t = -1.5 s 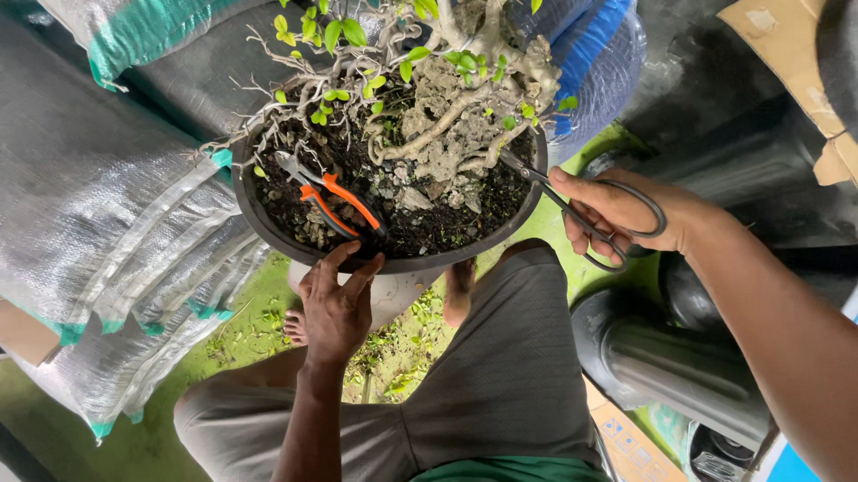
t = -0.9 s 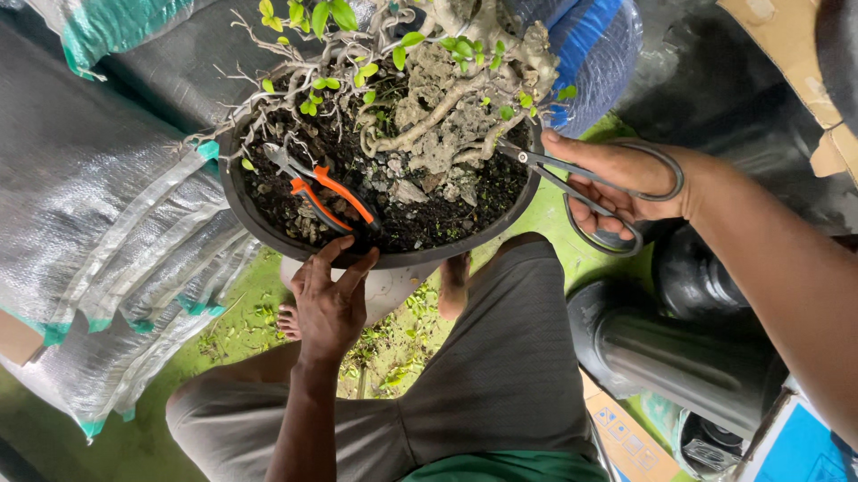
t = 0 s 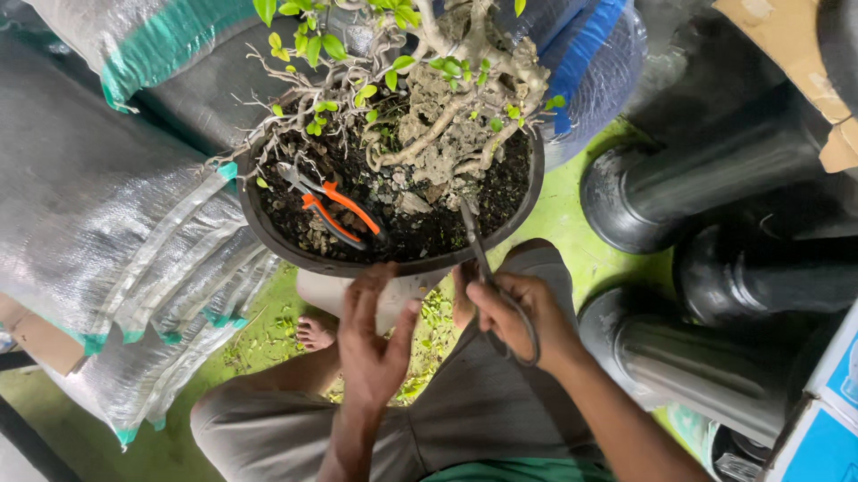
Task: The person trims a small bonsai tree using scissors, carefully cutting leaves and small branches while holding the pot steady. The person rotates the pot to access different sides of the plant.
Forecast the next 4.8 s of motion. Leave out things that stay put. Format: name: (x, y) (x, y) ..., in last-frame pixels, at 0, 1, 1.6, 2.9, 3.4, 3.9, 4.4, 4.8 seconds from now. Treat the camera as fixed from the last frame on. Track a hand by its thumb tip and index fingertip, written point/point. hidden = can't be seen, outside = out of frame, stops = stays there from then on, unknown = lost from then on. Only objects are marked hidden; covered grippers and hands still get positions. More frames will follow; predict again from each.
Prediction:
black bonsai scissors: (493, 288) (452, 320) (462, 287) (465, 297) (529, 307) (563, 204) (555, 211) (550, 211)
left hand: (415, 303)/(392, 266) (421, 341)/(433, 331) (452, 338)/(461, 325) (462, 320)/(466, 312) (522, 340)/(527, 342) (413, 281)/(408, 260) stops
right hand: (472, 291)/(477, 317) (484, 351)/(475, 338) (459, 301)/(469, 276) (521, 280)/(516, 256) (496, 261)/(500, 242) (514, 162)/(521, 151) (505, 159)/(512, 149) (503, 158)/(511, 148)

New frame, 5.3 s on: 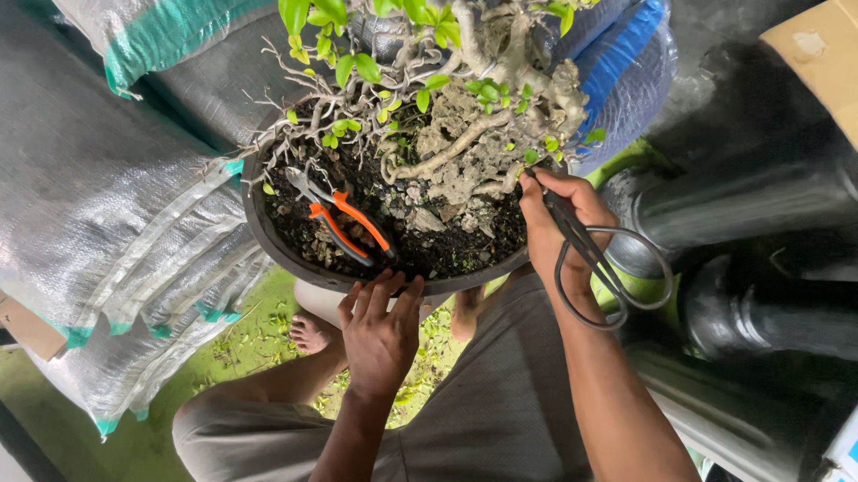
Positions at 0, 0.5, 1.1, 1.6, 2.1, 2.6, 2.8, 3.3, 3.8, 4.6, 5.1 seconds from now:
black bonsai scissors: (581, 241) (585, 243) (598, 245) (604, 240) stops
right hand: (528, 181)/(539, 175) (529, 183)/(538, 176) (532, 183)/(537, 178) (531, 184)/(538, 179) (529, 191)/(534, 186) (530, 187)/(536, 184) (532, 187)/(539, 183) (527, 191)/(533, 191) stops

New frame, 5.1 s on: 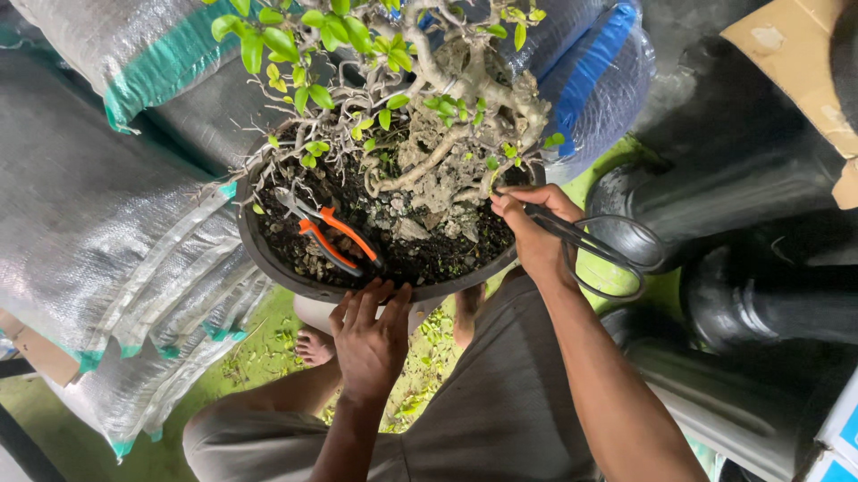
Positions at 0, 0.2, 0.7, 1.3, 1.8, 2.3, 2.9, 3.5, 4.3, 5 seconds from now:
black bonsai scissors: (574, 234) (575, 234) (568, 242) (561, 242) (559, 241) (553, 243) (556, 245) (548, 223) (535, 210) (543, 211)
left hand: (403, 304)/(407, 292) (405, 303)/(407, 292) (406, 302)/(407, 291) (405, 303)/(407, 291) (407, 301)/(409, 290) (408, 302)/(409, 290) (408, 302)/(409, 289) (424, 291)/(431, 281) (440, 286)/(436, 272) (439, 286)/(437, 273)
right hand: (501, 197)/(507, 195) (507, 186)/(512, 185) (509, 186)/(513, 182) (506, 183)/(511, 180) (505, 182)/(512, 180) (507, 185)/(514, 182) (504, 183)/(513, 182) (507, 163)/(517, 159) (496, 150)/(504, 148) (494, 153)/(505, 152)

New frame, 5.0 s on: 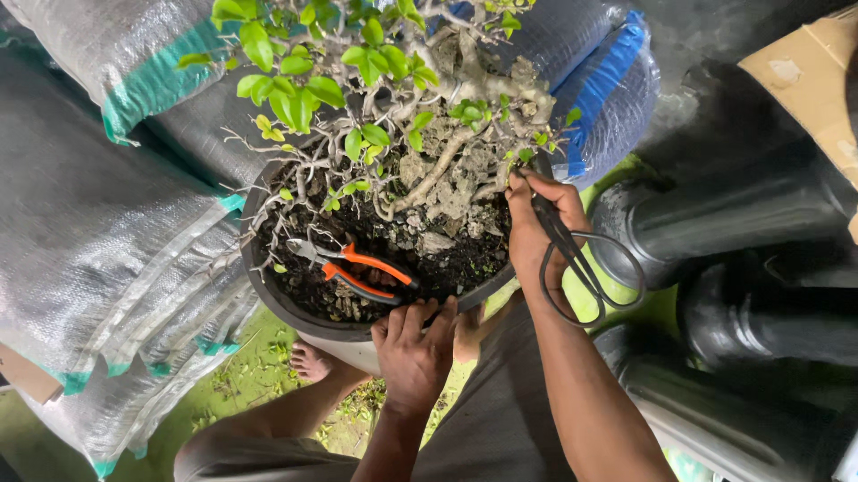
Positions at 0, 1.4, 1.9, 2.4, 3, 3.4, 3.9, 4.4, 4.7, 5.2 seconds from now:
black bonsai scissors: (564, 242) (565, 238) (571, 239) (575, 237) (577, 236) (586, 236) (590, 235) (598, 255) (591, 269) (593, 266)
left hand: (452, 312)/(451, 300) (452, 314)/(451, 300) (450, 315)/(449, 298) (452, 316)/(452, 301) (451, 317)/(450, 300) (451, 319)/(450, 302) (455, 316)/(454, 306) (434, 326)/(435, 309) (429, 331)/(429, 318) (423, 333)/(425, 317)
right hand: (516, 181)/(527, 179) (516, 176)/(523, 176) (519, 176)/(528, 176) (520, 176)/(532, 174) (518, 174)/(528, 175) (515, 178)/(523, 183) (518, 185)/(523, 184) (532, 203)/(538, 211) (524, 216)/(532, 217) (528, 221)/(531, 218)

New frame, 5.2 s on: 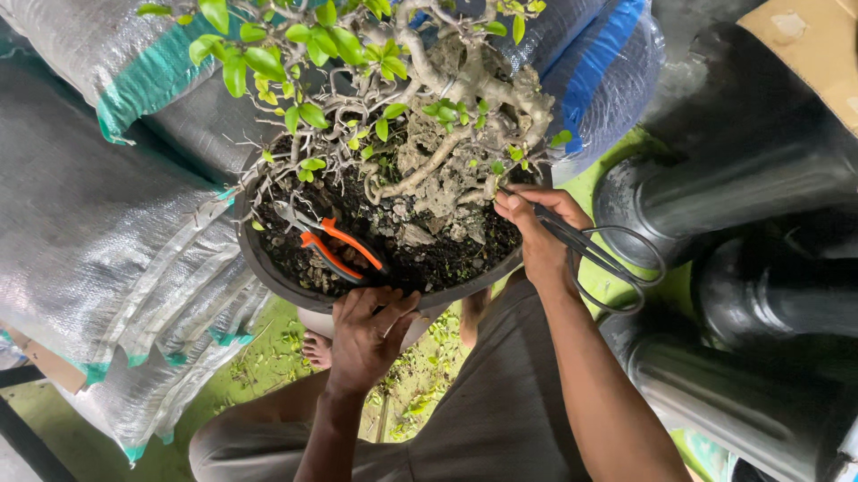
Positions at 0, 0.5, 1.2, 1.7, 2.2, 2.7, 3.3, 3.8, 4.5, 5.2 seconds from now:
black bonsai scissors: (578, 241) (571, 249) (570, 252) (574, 257) (577, 259) (573, 258) (575, 255) stops
left hand: (415, 315)/(416, 300) (408, 317)/(409, 302) (406, 320)/(406, 303) (398, 320)/(400, 305) stops
right hand: (510, 199)/(514, 196) (502, 207)/(511, 207) (503, 215)/(505, 220) (508, 215)/(516, 216) stops

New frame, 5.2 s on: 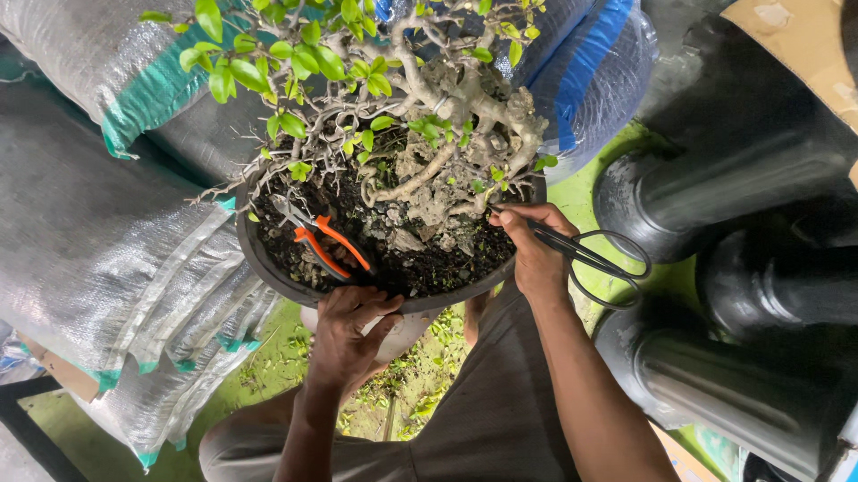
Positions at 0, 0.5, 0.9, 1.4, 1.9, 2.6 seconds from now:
black bonsai scissors: (566, 244) (568, 248) (566, 245) (572, 250) (555, 262) (550, 261)
left hand: (396, 320)/(397, 306) (396, 318)/(396, 304) (396, 318)/(397, 305) (398, 317)/(399, 304) (378, 345)/(377, 341) (370, 405)/(370, 409)

